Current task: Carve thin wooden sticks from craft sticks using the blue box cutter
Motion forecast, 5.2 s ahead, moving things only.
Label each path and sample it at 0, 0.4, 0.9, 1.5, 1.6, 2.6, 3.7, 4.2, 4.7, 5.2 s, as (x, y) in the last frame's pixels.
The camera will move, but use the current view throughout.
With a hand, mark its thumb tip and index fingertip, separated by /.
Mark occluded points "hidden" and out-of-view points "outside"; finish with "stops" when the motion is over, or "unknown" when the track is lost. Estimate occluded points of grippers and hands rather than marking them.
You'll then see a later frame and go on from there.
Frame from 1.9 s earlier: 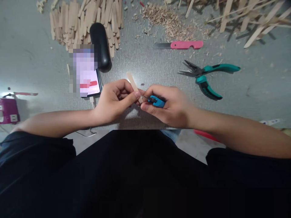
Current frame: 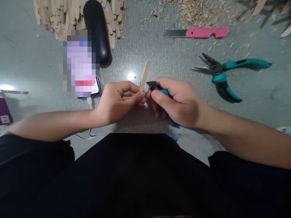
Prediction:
wooden craft stick: (144, 79) (146, 90) (144, 86) (144, 83) (143, 83) (142, 89) (143, 86) (144, 86) (144, 85) (143, 83)
blue box cutter: (165, 97) (175, 87) (165, 96) (160, 105) (162, 109) (168, 120) (172, 112) (175, 110) (172, 110) (169, 107)
left hand: (148, 94)/(142, 98) (147, 95)/(141, 101) (155, 92)/(139, 97) (148, 93)/(143, 98) (145, 92)/(143, 98) (138, 96)/(139, 103) (148, 95)/(140, 102) (151, 96)/(142, 102) (149, 95)/(142, 100) (147, 94)/(142, 97)
right hand: (143, 95)/(156, 102) (154, 87)/(157, 88) (135, 99)/(151, 106) (143, 93)/(151, 103) (145, 94)/(148, 102) (143, 97)/(151, 104) (138, 96)/(150, 103) (141, 97)/(151, 103) (141, 96)/(151, 103) (147, 87)/(150, 96)

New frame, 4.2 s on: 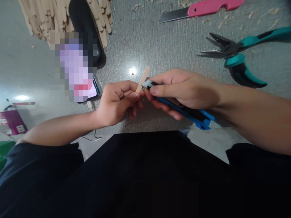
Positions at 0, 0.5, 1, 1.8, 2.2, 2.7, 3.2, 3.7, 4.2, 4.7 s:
wooden craft stick: (141, 83) (141, 82) (141, 80) (144, 87) (141, 79) (143, 80) (145, 83) (144, 81) (146, 81) (149, 83)
blue box cutter: (178, 107) (175, 107) (172, 103) (167, 82) (167, 107) (167, 107) (167, 102) (165, 97) (164, 95) (175, 80)
left hand: (150, 93)/(142, 101) (148, 93)/(142, 99) (146, 91)/(142, 95) (146, 97)/(145, 101) (144, 91)/(144, 94) (145, 92)/(145, 99) (147, 95)/(143, 102) (150, 92)/(144, 98) (148, 93)/(143, 98) (148, 99)/(147, 96)
right hand: (139, 96)/(152, 101) (139, 95)/(151, 101) (146, 83)/(150, 94) (147, 83)/(151, 89) (143, 90)/(155, 102) (141, 91)/(153, 104) (141, 97)/(154, 108) (143, 91)/(155, 104) (145, 96)/(151, 106) (146, 78)/(156, 85)

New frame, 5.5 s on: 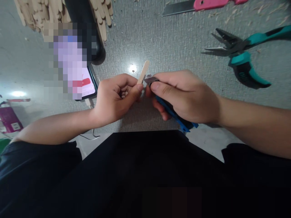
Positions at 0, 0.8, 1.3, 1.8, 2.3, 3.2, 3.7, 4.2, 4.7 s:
wooden craft stick: (142, 78) (141, 82) (142, 88) (141, 85) (142, 83) (143, 80) stops
blue box cutter: (169, 107) (171, 115) (173, 120) (175, 118) (174, 112) (174, 109) (169, 109) (172, 108) (172, 106)
left hand: (146, 84)/(138, 96) (143, 90)/(138, 97) (139, 95)/(136, 102) (141, 94)/(136, 102) (144, 90)/(138, 103) (148, 90)/(140, 99) (148, 88)/(138, 98) (146, 88)/(140, 98) (148, 89)/(140, 100)
right hand: (146, 85)/(152, 102) (144, 88)/(150, 97) (144, 94)/(153, 105) (136, 93)/(154, 106) (138, 91)/(154, 105) (142, 88)/(153, 103) (136, 86)/(151, 100) (140, 84)/(152, 100) (142, 82)/(152, 99)

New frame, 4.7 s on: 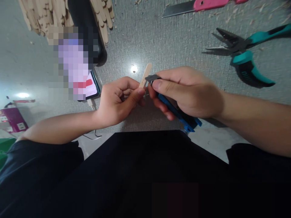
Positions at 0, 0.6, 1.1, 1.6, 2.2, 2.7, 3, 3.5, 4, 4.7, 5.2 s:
wooden craft stick: (144, 80) (146, 81) (145, 80) (144, 79) (146, 86) (142, 82) (143, 82) (145, 79) (148, 86) (141, 82) (142, 81)
blue box cutter: (172, 106) (170, 108) (171, 108) (170, 108) (166, 110) (166, 110) (168, 107) (168, 97) (176, 83) (170, 112) (170, 112)
left hand: (149, 89)/(141, 100) (148, 90)/(142, 101) (152, 91)/(141, 99) (151, 91)/(143, 96) (146, 88)/(136, 100) (146, 95)/(137, 100) (139, 84)/(140, 97) (147, 88)/(141, 96) (149, 98)/(139, 111) (148, 87)/(140, 105) (146, 88)/(141, 105)
right hand: (143, 82)/(153, 99) (138, 88)/(150, 103) (142, 91)/(154, 106) (145, 89)/(153, 104) (143, 95)/(156, 108) (142, 99)/(156, 112) (145, 89)/(152, 101) (144, 87)/(153, 98) (148, 79)/(154, 87) (145, 92)/(152, 104) (143, 93)/(150, 103)

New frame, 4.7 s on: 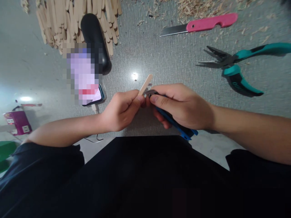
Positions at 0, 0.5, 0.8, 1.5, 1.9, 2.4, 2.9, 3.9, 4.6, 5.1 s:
blue box cutter: (169, 117) (169, 118) (170, 119) (173, 129) (175, 128) (173, 122) (174, 124) (179, 116) (173, 119) (170, 119)
left hand: (149, 95)/(141, 111) (147, 96)/(142, 110) (148, 95)/(142, 110) (144, 103)/(139, 110) (145, 102)/(138, 112) (146, 98)/(141, 110) (146, 98)/(136, 110) (151, 95)/(142, 111) (147, 94)/(142, 108) (147, 94)/(143, 107)

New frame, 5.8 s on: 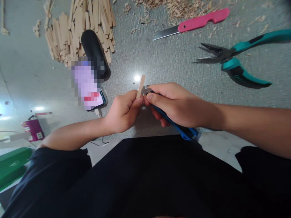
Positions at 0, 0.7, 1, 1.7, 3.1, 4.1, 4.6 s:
wooden craft stick: (140, 88) (144, 92) stops
blue box cutter: (170, 119) (175, 127) (180, 127) (183, 117) (181, 118) (177, 120) (177, 123)
left hand: (148, 97)/(142, 108) (144, 103)/(140, 111) (144, 104)/(139, 112) (154, 101)/(139, 113) (150, 100)/(142, 112) (145, 102)/(145, 111) (144, 102)/(145, 111)
right hand: (142, 97)/(149, 107) (145, 100)/(155, 113) (145, 100)/(156, 114) (145, 100)/(157, 109) (143, 101)/(157, 109) (146, 100)/(156, 111) (147, 102)/(156, 111)

